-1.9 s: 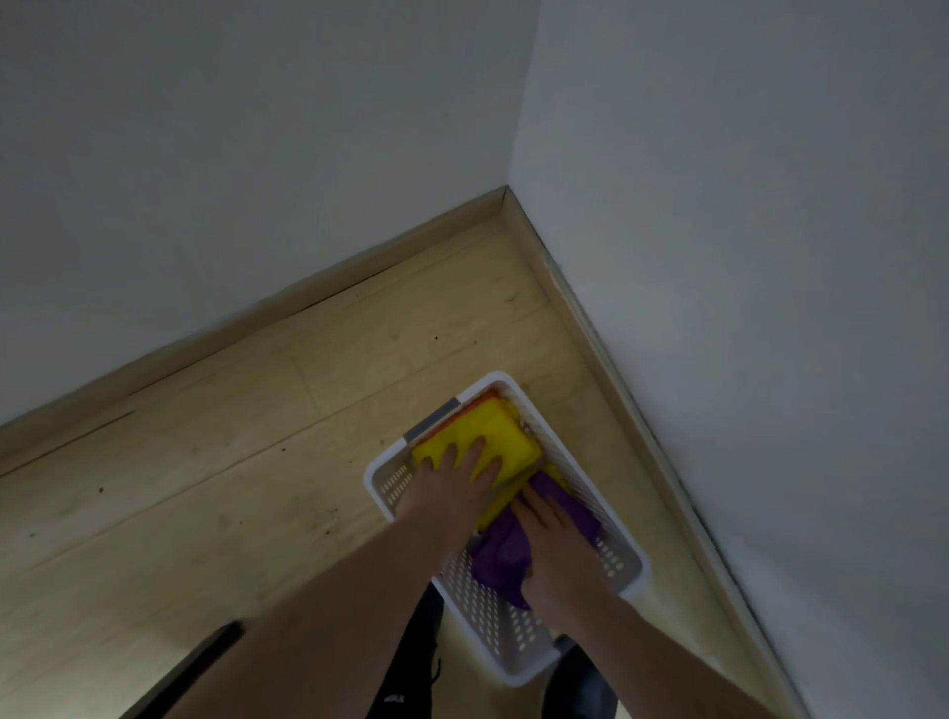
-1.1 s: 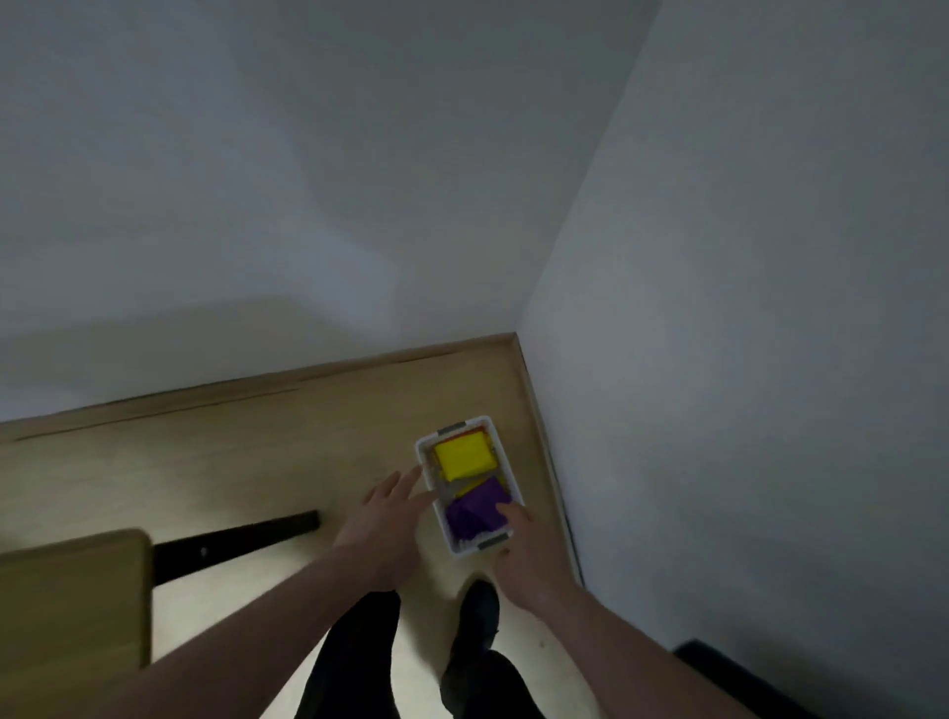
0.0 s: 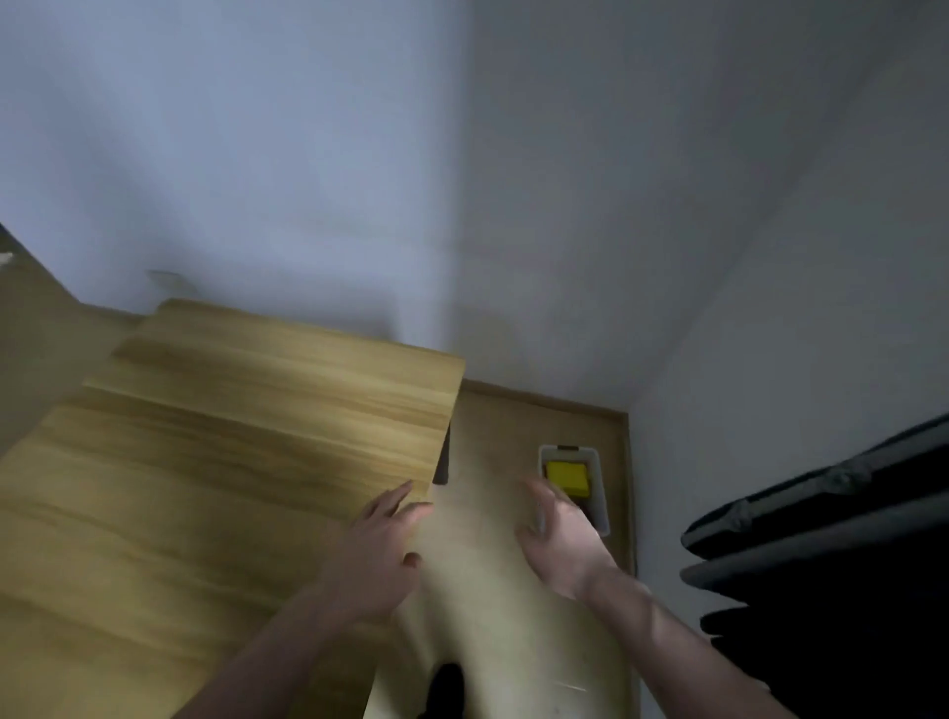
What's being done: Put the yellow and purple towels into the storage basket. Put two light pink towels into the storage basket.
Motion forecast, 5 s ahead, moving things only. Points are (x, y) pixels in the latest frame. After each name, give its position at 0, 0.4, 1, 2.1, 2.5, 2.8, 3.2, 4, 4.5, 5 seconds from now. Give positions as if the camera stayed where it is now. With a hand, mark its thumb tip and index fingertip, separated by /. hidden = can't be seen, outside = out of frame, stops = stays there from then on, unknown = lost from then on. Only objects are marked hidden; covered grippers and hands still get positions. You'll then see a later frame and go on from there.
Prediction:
left hand: (415, 553)/(430, 497) outside/(324, 710) outside outside outside outside outside outside outside outside
right hand: (520, 528)/(516, 476) outside/(443, 643) outside outside outside outside outside outside outside unknown

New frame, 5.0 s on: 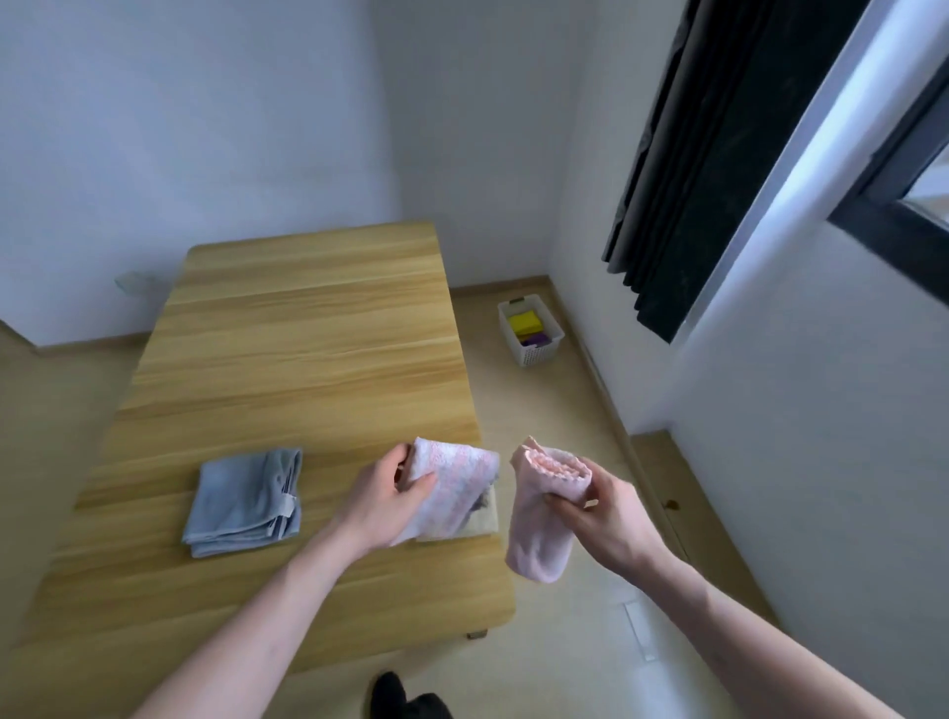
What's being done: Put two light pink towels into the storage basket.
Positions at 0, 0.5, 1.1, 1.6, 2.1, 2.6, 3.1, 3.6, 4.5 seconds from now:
pale pink striped towel: (448, 486) (537, 440) (548, 340) (569, 282) (531, 214) (500, 177) (508, 173) (511, 178) (522, 258)
plain light pink towel: (543, 511) (623, 460) (628, 352) (634, 277) (587, 221) (553, 187) (566, 190) (564, 202) (547, 279)
left hand: (439, 471)/(426, 471) (519, 426)/(504, 426) (533, 332)/(531, 329) (552, 277)/(539, 286) (519, 212)/(508, 222) (490, 171)/(480, 183) (500, 170)/(497, 171) (506, 176)/(508, 179) (515, 255)/(517, 258)
right hand: (558, 500)/(551, 469) (642, 448)/(627, 429) (645, 334)/(636, 321) (642, 261)/(638, 251) (595, 207)/(594, 204) (557, 169)/(559, 170) (568, 173)/(571, 175) (571, 190)/(573, 189) (552, 273)/(554, 271)

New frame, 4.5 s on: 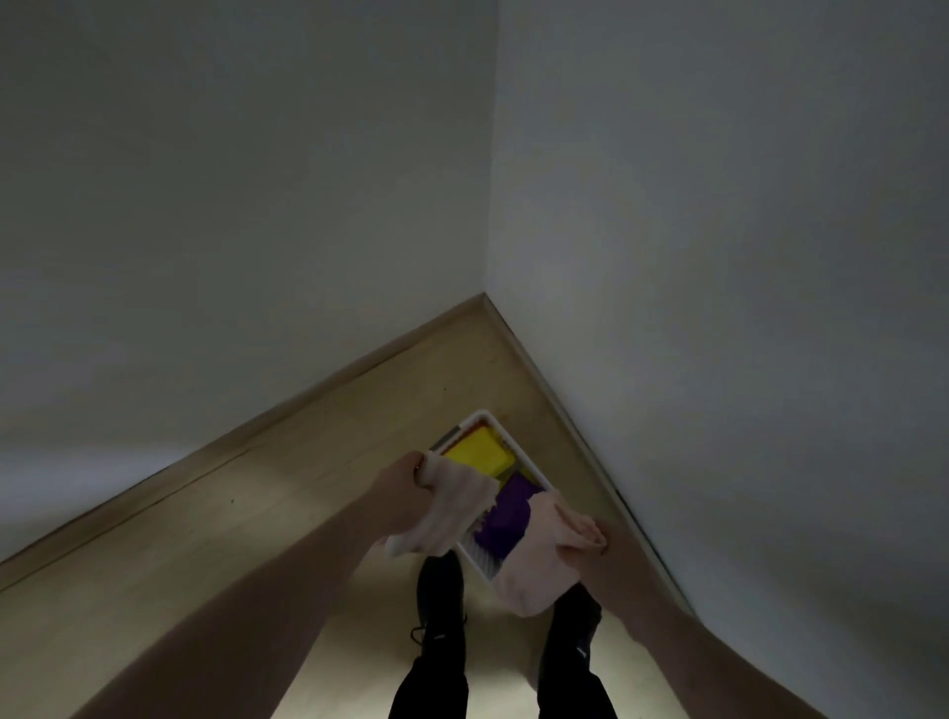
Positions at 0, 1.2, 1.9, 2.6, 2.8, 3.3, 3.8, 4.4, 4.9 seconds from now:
pale pink striped towel: (446, 506) (486, 462) (481, 452) (482, 453) (475, 458) (473, 466) stops
plain light pink towel: (541, 553) (511, 528) (517, 520) stops
left hand: (421, 479)/(429, 476) (463, 466)/(470, 425) (471, 492)/(482, 456) (468, 497)/(481, 460) (459, 504)/(473, 471) (448, 535)/(462, 494) outside/(392, 647) unknown
right hand: (557, 555)/(560, 545) (526, 516)/(531, 510) (511, 549)/(516, 506) (511, 576)/(518, 534) (512, 572)/(508, 546) (514, 567)/(514, 536) outside/(537, 625) unknown

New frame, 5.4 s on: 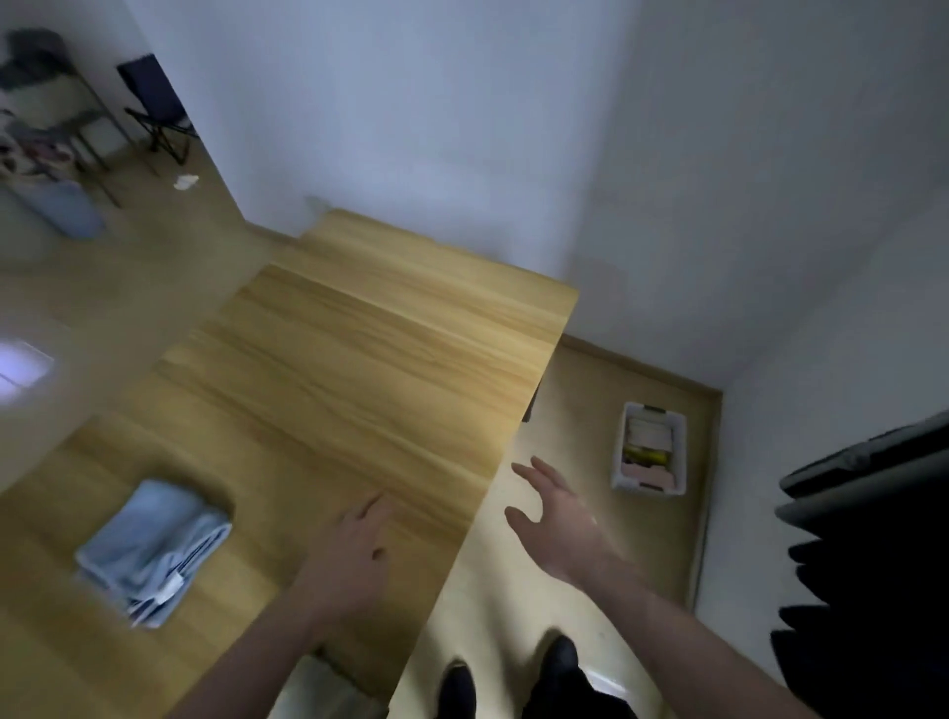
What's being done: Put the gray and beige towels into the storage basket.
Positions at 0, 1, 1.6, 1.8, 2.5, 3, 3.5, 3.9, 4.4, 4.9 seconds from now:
gray towel: (156, 550) (156, 550) (156, 550) (156, 550) (156, 550) (154, 572) (161, 636) (160, 662) (126, 703) (120, 688)
beige towel: (323, 692) (323, 692) (323, 692) (323, 692) (323, 692) outside outside outside outside outside
left hand: (381, 548)/(398, 502) outside outside outside (106, 611)/(136, 590) (115, 633)/(130, 626) (135, 608)/(179, 584) (127, 627)/(177, 577) (72, 679)/(113, 648) (52, 687)/(96, 667)
right hand: (511, 507)/(515, 462) outside outside outside outside outside outside/(270, 714) outside/(283, 707) outside outside

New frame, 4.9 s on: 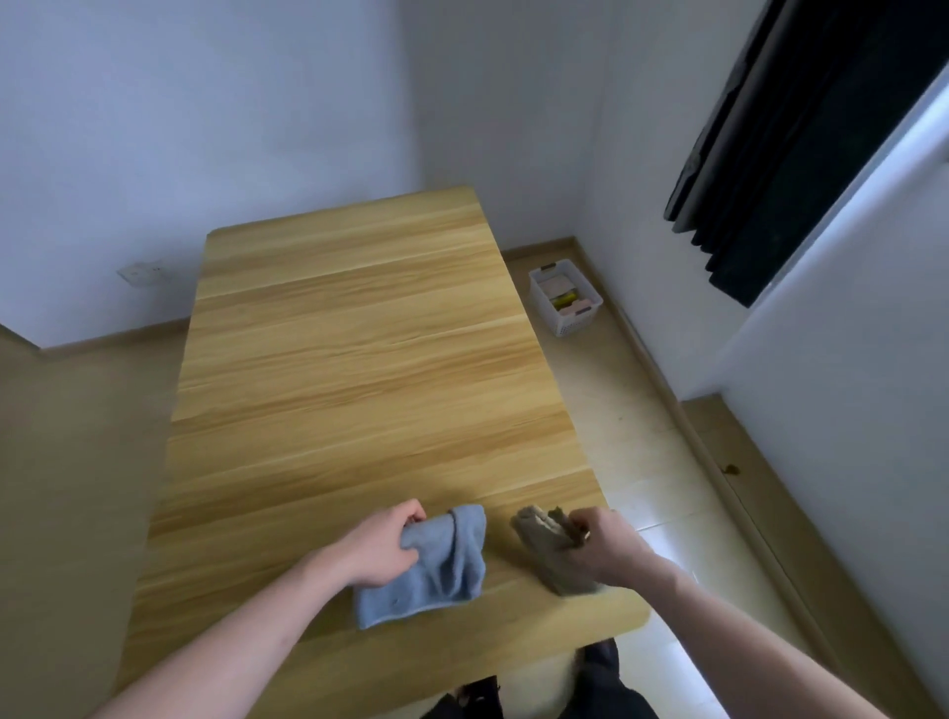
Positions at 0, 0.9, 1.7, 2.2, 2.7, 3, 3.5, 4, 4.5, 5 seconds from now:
gray towel: (430, 565) (630, 462) (619, 346) (590, 279) (584, 224) (580, 206) (549, 191) (551, 216) (559, 256) (563, 284)
beige towel: (556, 550) (750, 434) (713, 323) (683, 273) (659, 233) (650, 222) (617, 213) (606, 219) (595, 261) (585, 288)
left hand: (412, 549)/(424, 527) (668, 439)/(661, 429) (633, 305)/(635, 301) (599, 231)/(598, 229) (595, 173)/(593, 175) (588, 160)/(586, 158) (545, 153)/(548, 155) (547, 181)/(546, 184) (555, 229)/(558, 230) (555, 260)/(562, 260)
right hand: (562, 543)/(575, 545) (820, 421)/(852, 417) (755, 283)/(766, 282) (709, 228)/(716, 228) (673, 186)/(670, 189) (663, 179)/(660, 183) (629, 172)/(628, 173) (613, 188)/(619, 180) (601, 238)/(607, 232) (589, 265)/(597, 266)

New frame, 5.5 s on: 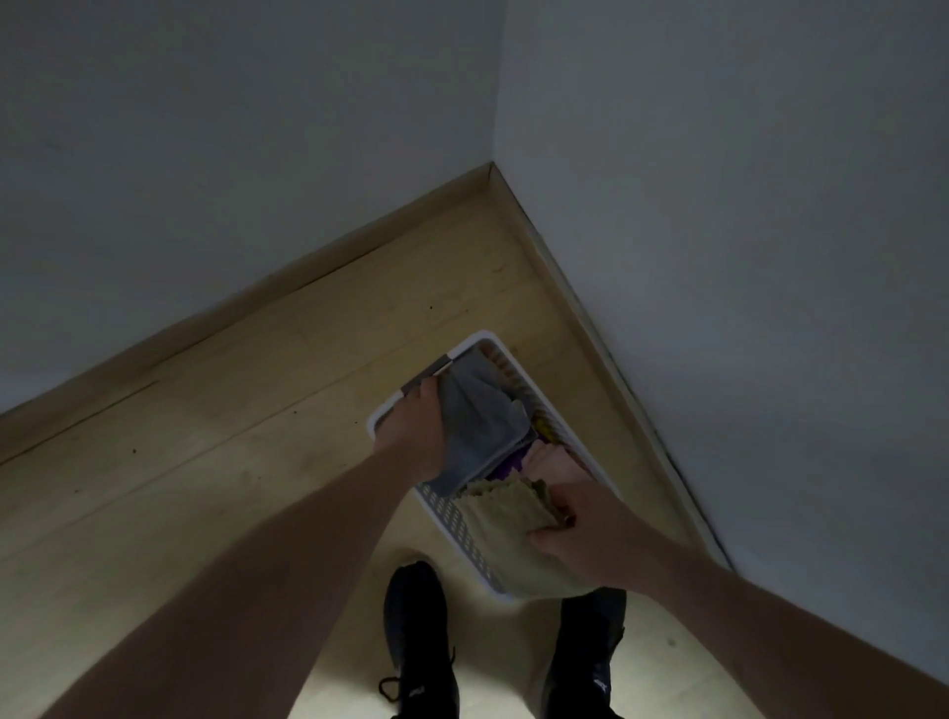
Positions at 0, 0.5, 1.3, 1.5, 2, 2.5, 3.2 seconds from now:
gray towel: (474, 421) (472, 416) (471, 417) (469, 413) (461, 407) (465, 400) (461, 408)
beige towel: (519, 535) (523, 539) (504, 514) (513, 491) (520, 489) (524, 480) (522, 488)
left hand: (445, 421)/(433, 379) (456, 467)/(478, 407) (450, 439)/(483, 393) (446, 449)/(476, 396) (462, 457)/(498, 395) (476, 446)/(513, 389) (457, 466)/(493, 414)
right hand: (528, 532)/(539, 536) (542, 540)/(554, 540) (529, 492)/(516, 463) (540, 480)/(540, 442) (533, 546)/(523, 486) (530, 571)/(529, 505) (523, 566)/(528, 540)

